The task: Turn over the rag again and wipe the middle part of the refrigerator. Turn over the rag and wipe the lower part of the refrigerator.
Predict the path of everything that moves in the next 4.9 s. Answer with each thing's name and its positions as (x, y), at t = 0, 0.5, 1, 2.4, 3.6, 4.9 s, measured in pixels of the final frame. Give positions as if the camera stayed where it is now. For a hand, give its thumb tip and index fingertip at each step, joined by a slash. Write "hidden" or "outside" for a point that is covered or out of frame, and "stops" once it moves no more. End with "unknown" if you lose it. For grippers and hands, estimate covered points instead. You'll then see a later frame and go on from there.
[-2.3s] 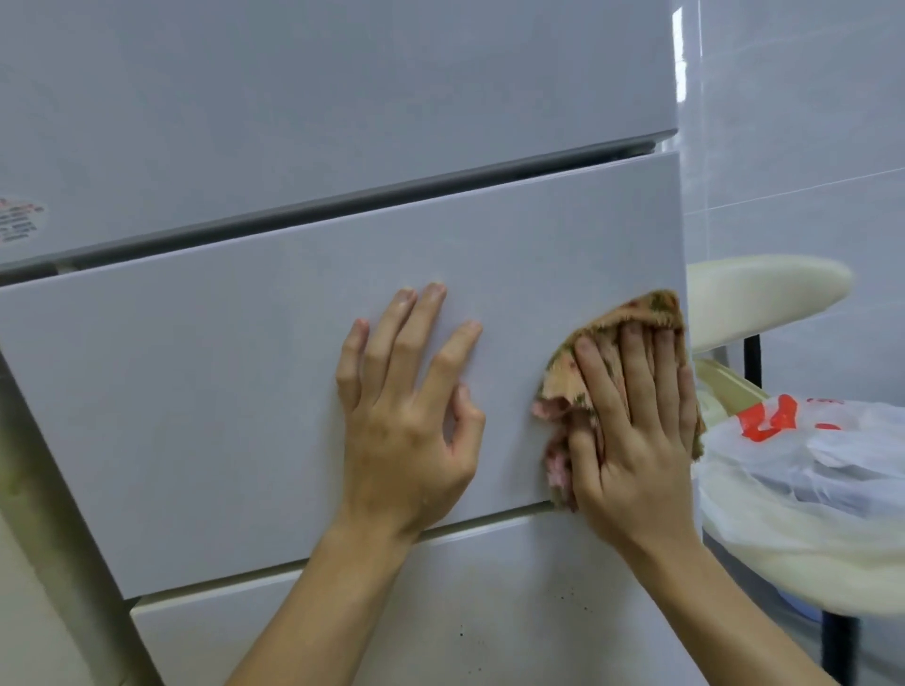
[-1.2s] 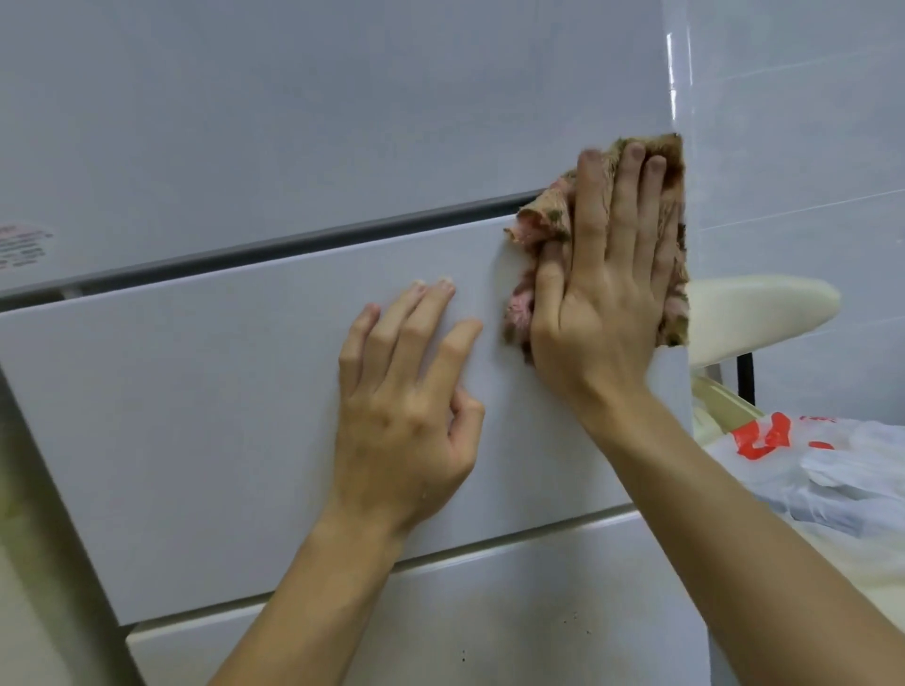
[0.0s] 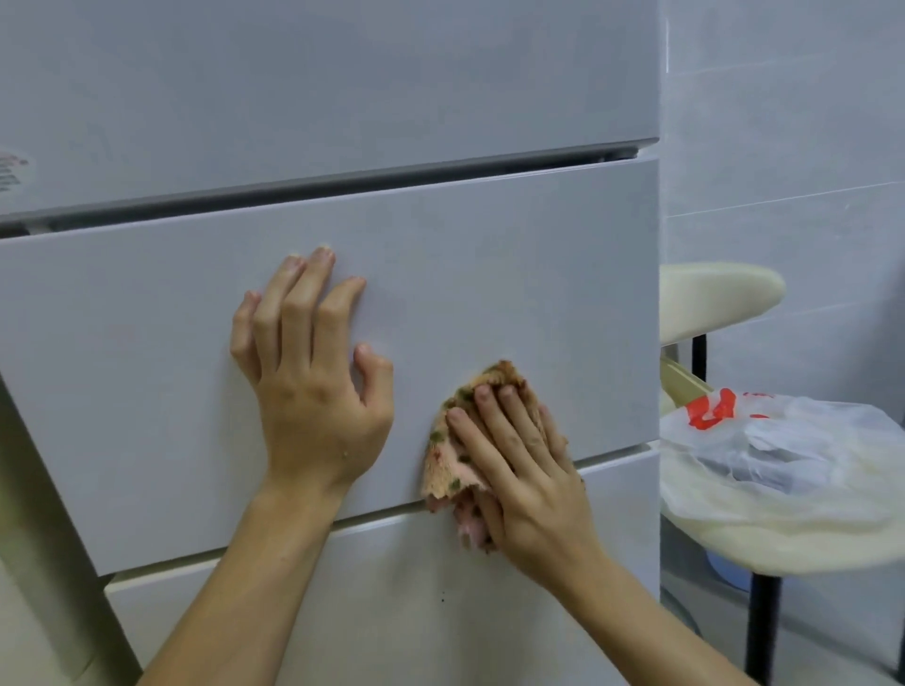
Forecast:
pink floral rag: (491, 446) (606, 338) (484, 401) (418, 563) (417, 474) (370, 535)
left hand: (359, 341)/(344, 277) (408, 355)/(409, 286) (503, 433)/(497, 394) (350, 448)/(392, 445) (307, 470)/(347, 428) (204, 513)/(218, 487)
right hand: (479, 465)/(458, 406) (604, 344)/(630, 286) (469, 434)/(509, 349) (391, 314)/(391, 381) (474, 365)/(437, 366) (504, 421)/(518, 405)

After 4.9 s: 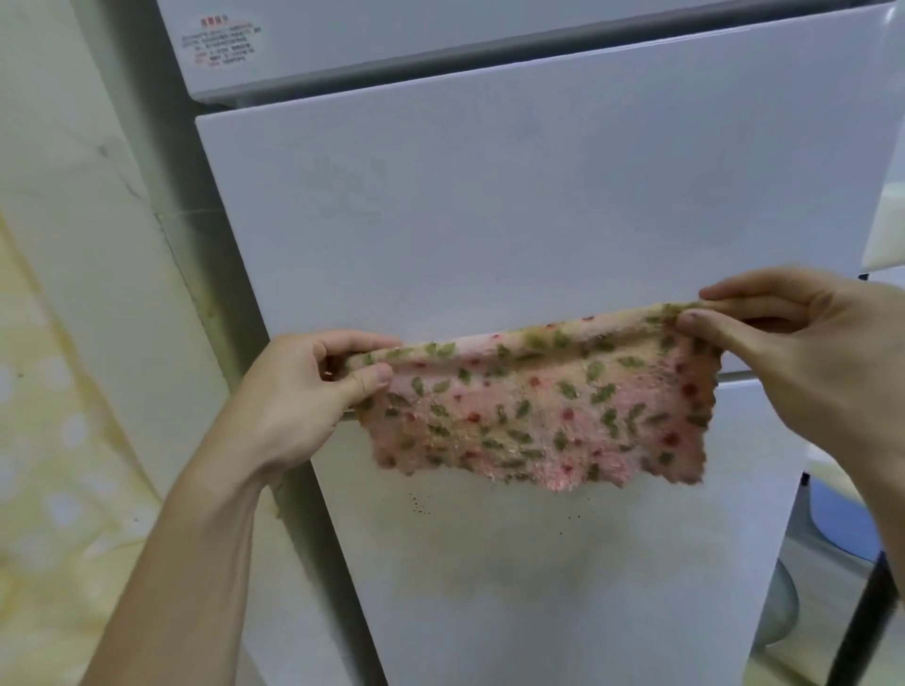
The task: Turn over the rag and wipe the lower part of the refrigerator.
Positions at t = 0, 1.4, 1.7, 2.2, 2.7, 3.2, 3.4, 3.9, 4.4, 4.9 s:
pink floral rag: (537, 403) (521, 419) (533, 432) (578, 426) (596, 416) (606, 430) (636, 412) (726, 326) (791, 242) (774, 168)
left hand: (390, 369)/(401, 349) (487, 331)/(484, 330) (465, 320)/(466, 284) (500, 349)/(509, 339) (580, 308)/(613, 344) (553, 336)/(559, 361) (577, 326)/(569, 363) (632, 286)/(624, 276) (484, 275)/(476, 228) (491, 287)/(476, 224)
right hand: (686, 310)/(702, 295) (593, 357)/(593, 500) (589, 345)/(555, 380) (623, 355)/(629, 341) (608, 360)/(581, 356) (648, 372)/(672, 384) (676, 345)/(673, 349) (678, 332)/(696, 279) (772, 247)/(809, 192) (715, 153)/(802, 81)

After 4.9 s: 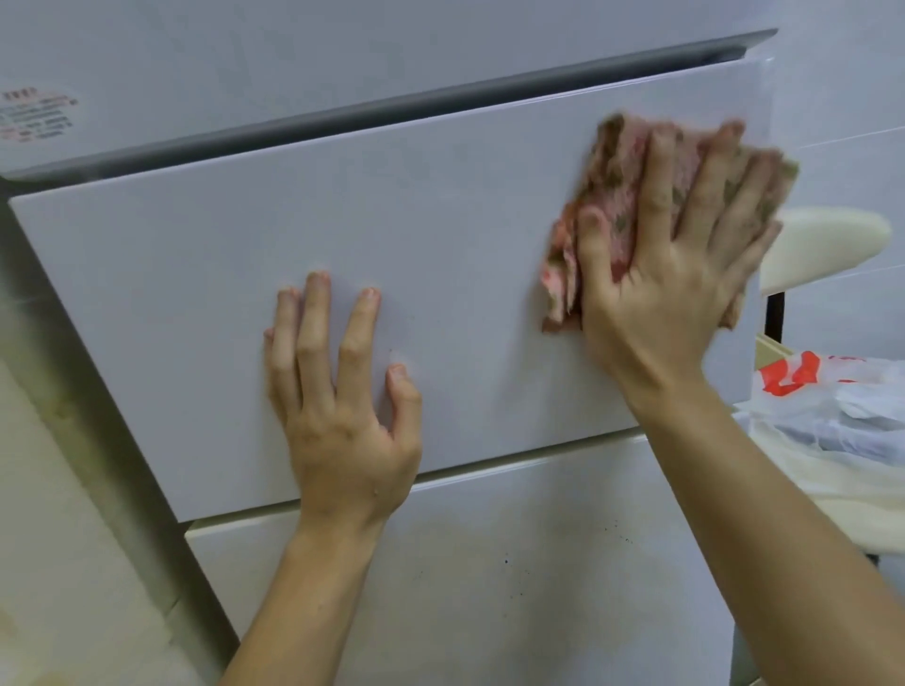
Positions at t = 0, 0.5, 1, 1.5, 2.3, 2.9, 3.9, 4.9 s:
pink floral rag: (658, 219) (575, 406) (565, 373) (523, 296) (358, 276) (330, 449) (448, 362) (705, 315)
left hand: (388, 359)/(362, 294) (363, 373)/(335, 297) (337, 387)/(295, 311) (319, 393)/(276, 319) (220, 407)/(184, 329) (165, 434)/(128, 367) (223, 429)/(183, 357) (285, 429)/(254, 353)
right hand: (597, 208)/(671, 135) (527, 411)/(569, 340) (496, 323)/(523, 273) (466, 273)/(478, 197) (286, 258)/(291, 174) (279, 450)/(256, 391) (420, 347)/(421, 283) (702, 310)/(746, 257)

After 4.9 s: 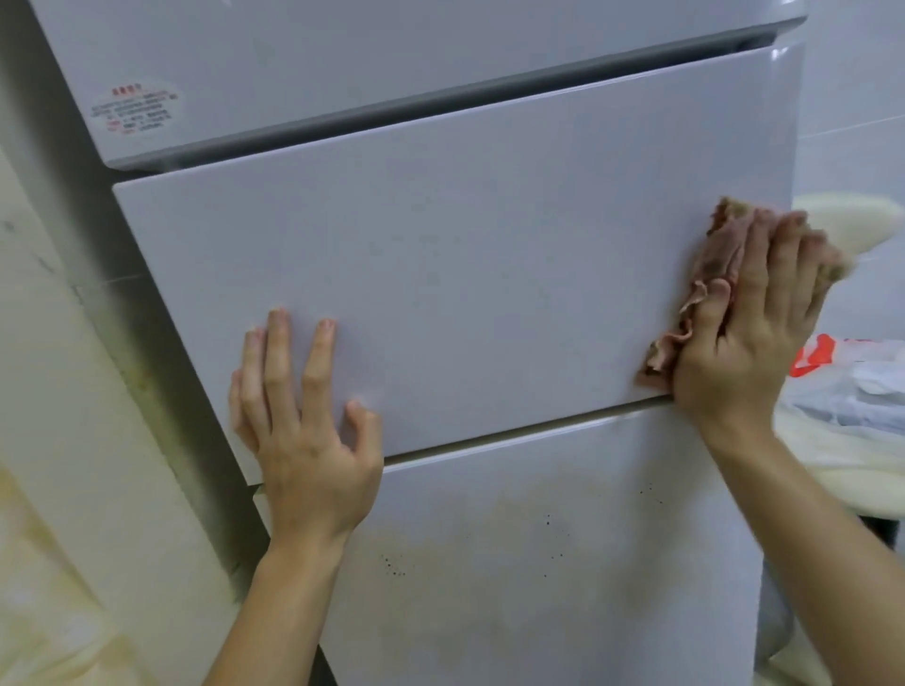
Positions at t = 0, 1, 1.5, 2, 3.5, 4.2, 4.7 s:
pink floral rag: (735, 286) (331, 506) (378, 649) (359, 626) (456, 474) (503, 475) (523, 593)
left hand: (347, 396)/(321, 324) (239, 530)/(223, 463) (249, 573)/(216, 510) (226, 579)/(203, 523) (376, 564)/(350, 509) (412, 548)/(400, 495) (449, 560)/(447, 500)
right hand: (733, 280)/(774, 230) (308, 523)/(273, 474) (385, 672)/(332, 624) (357, 640)/(321, 604) (457, 473)/(443, 434) (509, 488)/(489, 448) (519, 606)/(512, 562)

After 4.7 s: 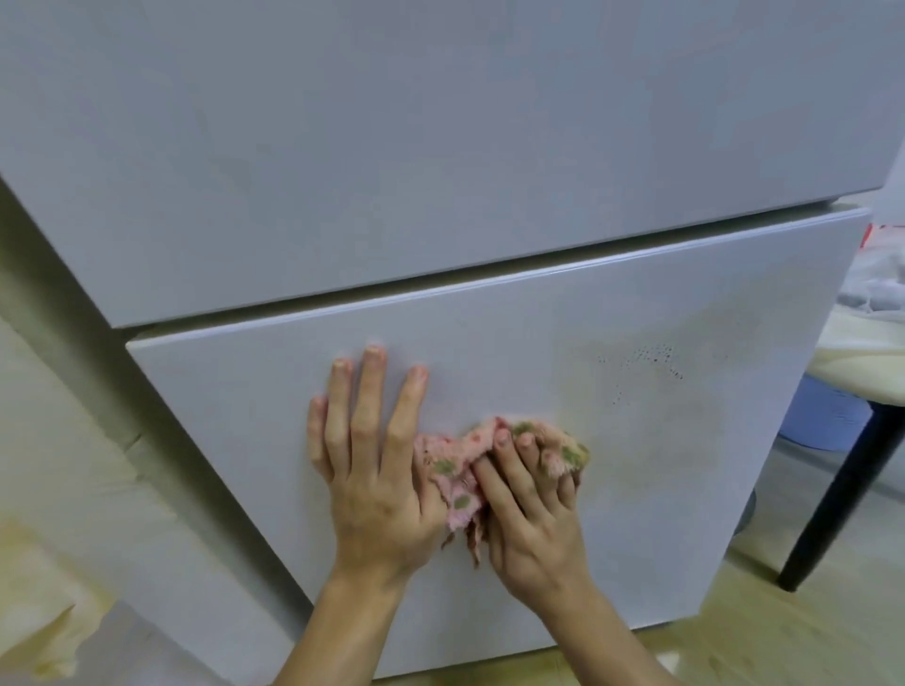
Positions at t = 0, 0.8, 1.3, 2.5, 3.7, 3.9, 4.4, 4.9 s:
pink floral rag: (495, 474) (568, 480) (632, 333) (778, 294) (716, 479) (695, 498) (730, 359) (636, 513)
left hand: (408, 437)/(403, 362) (440, 426)/(407, 359) (479, 420)/(491, 340) (554, 417)/(551, 324) (581, 403)/(568, 310) (574, 404)/(566, 310) (576, 408)/(573, 315) (546, 437)/(550, 362)
right hand: (490, 489)/(485, 440) (542, 490)/(552, 442) (604, 356)/(642, 287) (777, 299)/(825, 234) (687, 478)/(754, 438) (667, 504)/(711, 457) (685, 370)/(736, 308) (605, 521)/(625, 481)

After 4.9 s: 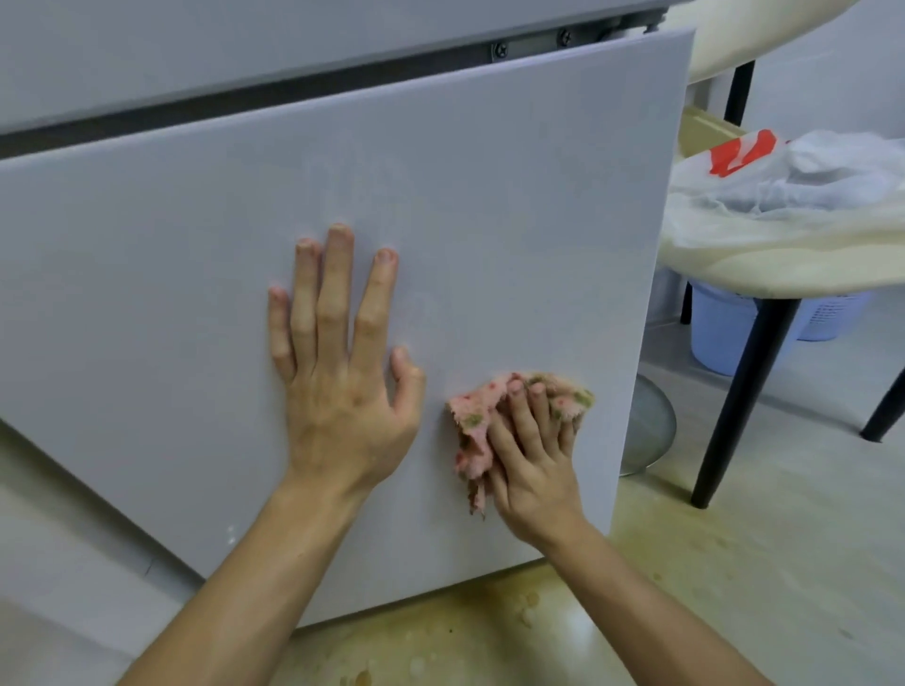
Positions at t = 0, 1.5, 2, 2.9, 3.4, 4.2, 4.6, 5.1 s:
pink floral rag: (512, 427) (461, 448) (415, 238) (333, 219) (309, 444) (224, 483) (34, 332) (84, 455)
left hand: (387, 341)/(365, 244) (320, 375)/(286, 274) (269, 375)/(212, 279) (183, 374)/(101, 279) (122, 415)/(26, 322) (39, 440)/outside outside outside
right hand: (486, 441)/(495, 392) (449, 465)/(435, 424) (412, 254)/(411, 198) (346, 246)/(330, 187) (344, 439)/(293, 418) (270, 469)/(213, 449) (92, 348)/(21, 294) (117, 444)/(57, 422)

